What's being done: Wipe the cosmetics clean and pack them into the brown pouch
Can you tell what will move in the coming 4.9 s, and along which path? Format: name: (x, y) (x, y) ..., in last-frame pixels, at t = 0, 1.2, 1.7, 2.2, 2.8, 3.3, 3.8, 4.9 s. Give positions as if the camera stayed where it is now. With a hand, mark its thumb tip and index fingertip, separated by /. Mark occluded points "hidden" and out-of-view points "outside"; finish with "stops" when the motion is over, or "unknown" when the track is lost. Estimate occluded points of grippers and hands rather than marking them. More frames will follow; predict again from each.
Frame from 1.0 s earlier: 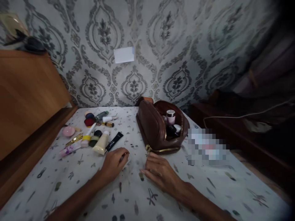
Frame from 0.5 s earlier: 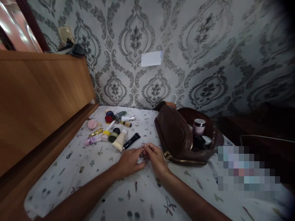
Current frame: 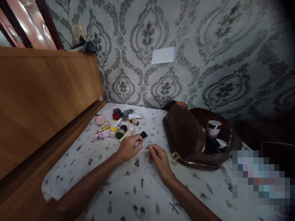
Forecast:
small pink jar: (100, 120) hidden hidden (106, 118) (150, 149) (157, 155) (155, 152) (152, 152)
white wipe: (137, 144) hidden hidden hidden hidden (158, 149) (147, 154) (144, 151)
right hand: (149, 146)/(147, 151) (150, 149)/(149, 154) (150, 151)/(149, 155) (150, 149)/(150, 154) (159, 152)/(152, 148) (155, 161)/(155, 151) (149, 159)/(157, 149) (151, 164)/(152, 148)

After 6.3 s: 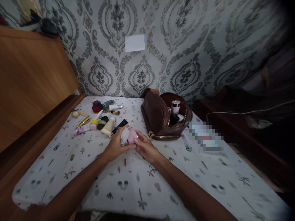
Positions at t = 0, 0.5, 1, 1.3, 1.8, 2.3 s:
small pink jar: (132, 136) (132, 134) (127, 139) (128, 139) (125, 142) (128, 137)
white wipe: (125, 136) (123, 134) (121, 135) (127, 137) (116, 148) (120, 150)
left hand: (135, 144)/(129, 125) (132, 139)/(128, 133) (122, 129)/(126, 128) (128, 136)/(132, 130) (126, 127)/(125, 137) (129, 134)/(132, 141)
right hand: (134, 139)/(131, 130) (136, 134)/(134, 131) (129, 144)/(132, 134) (129, 144)/(132, 133) (125, 150)/(128, 135) (127, 144)/(132, 132)

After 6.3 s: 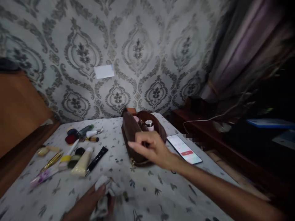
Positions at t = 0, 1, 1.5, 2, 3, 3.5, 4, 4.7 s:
white wipe: (104, 193) (61, 135) (61, 135) (61, 133) (100, 195) (86, 213) (79, 187) (85, 212)
beige jar with blue lid: (72, 133) (72, 133) (72, 134) (72, 135) (104, 199) (97, 191) (105, 179) (101, 205)
left hand: (107, 182)/(108, 186) (66, 136)/(63, 134) (78, 129)/(72, 128) (73, 130)/(68, 131) (103, 183)/(108, 179) (97, 174)/(101, 176) (84, 169)/(87, 166) outside/(104, 182)
right hand: (130, 142)/(143, 150) (103, 169)/(104, 175) (105, 169)/(104, 177) (104, 170)/(99, 172) (97, 212)/(99, 182) (91, 211)/(97, 182) (101, 192)/(109, 169) (105, 191)/(103, 183)

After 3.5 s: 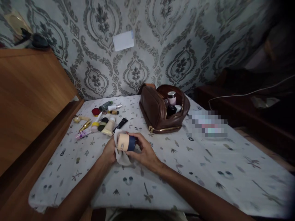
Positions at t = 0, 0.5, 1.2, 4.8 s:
white wipe: (120, 153) (114, 138) (124, 148) (125, 147)
beige jar with blue lid: (126, 142) (132, 136) (133, 148) (135, 135)
left hand: (125, 132)/(129, 134) (116, 126)/(117, 126) (131, 151)/(134, 134) (132, 146)/(127, 144)
right hand: (126, 151)/(128, 135) (131, 142)/(135, 129) (136, 139)/(132, 137) (139, 139)/(140, 129)

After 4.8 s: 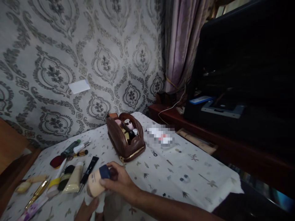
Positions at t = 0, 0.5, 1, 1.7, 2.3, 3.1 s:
white wipe: (94, 200) (96, 191) (97, 184) (122, 136) (119, 138) (120, 139)
beige jar with blue lid: (98, 180) (119, 109) (115, 118) (115, 114) (119, 118) (118, 117)
right hand: (98, 186)/(103, 170) (119, 110)/(122, 105) (115, 121)/(116, 112) (113, 111)/(115, 110) (116, 115)/(117, 113) (116, 117)/(117, 110)

